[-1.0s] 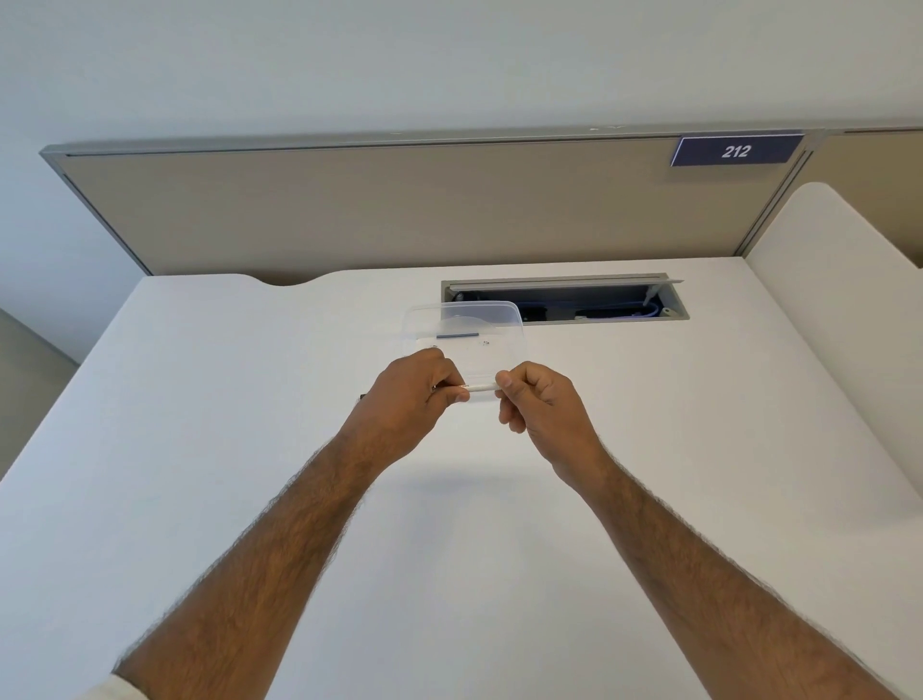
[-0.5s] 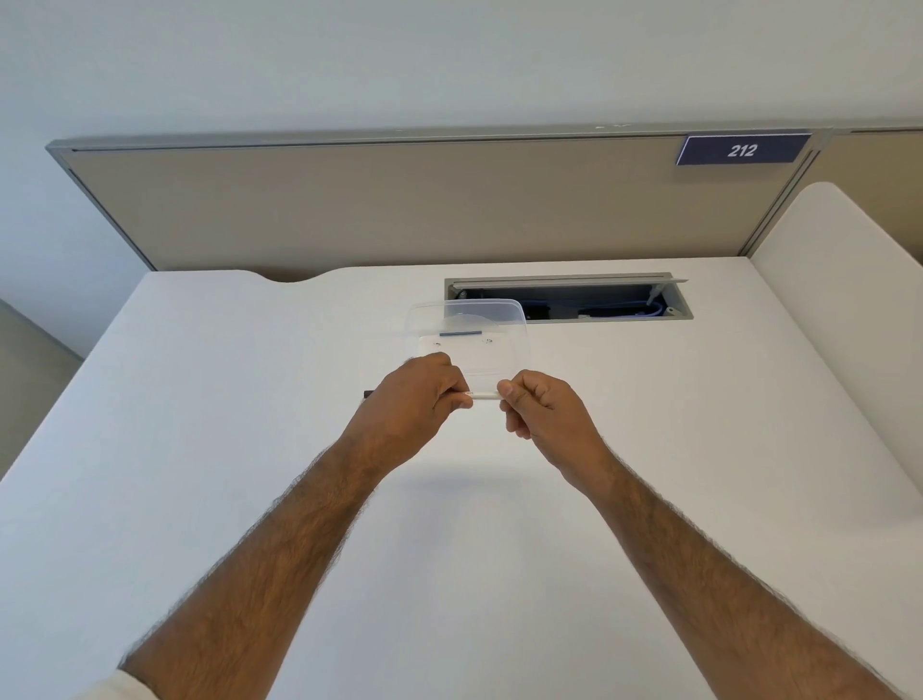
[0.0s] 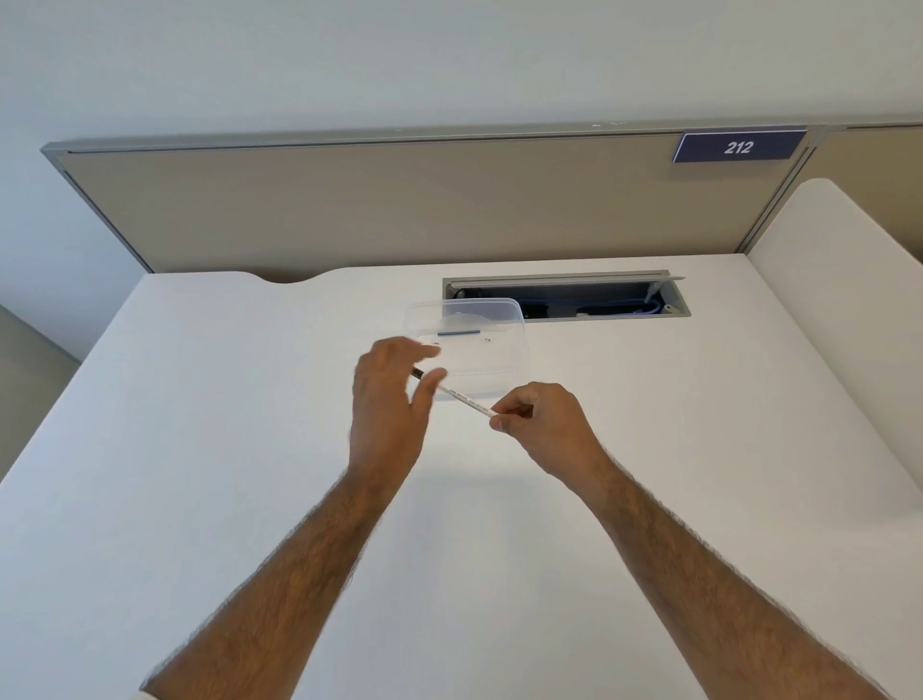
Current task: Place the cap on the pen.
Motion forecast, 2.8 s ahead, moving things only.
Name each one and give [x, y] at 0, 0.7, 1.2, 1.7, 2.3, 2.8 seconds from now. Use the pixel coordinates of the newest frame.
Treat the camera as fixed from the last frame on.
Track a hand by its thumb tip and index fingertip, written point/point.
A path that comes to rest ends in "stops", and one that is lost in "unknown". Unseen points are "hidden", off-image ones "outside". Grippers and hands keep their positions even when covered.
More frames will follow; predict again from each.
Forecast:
white pen with black cap: [467, 401] [466, 442] [476, 454] stops
left hand: [437, 373]/[435, 354] [462, 415]/[461, 430] [469, 435]/[471, 441] [467, 450]/[476, 450] stops
right hand: [492, 422]/[494, 421] [471, 455]/[478, 462] [476, 440]/[482, 447] stops

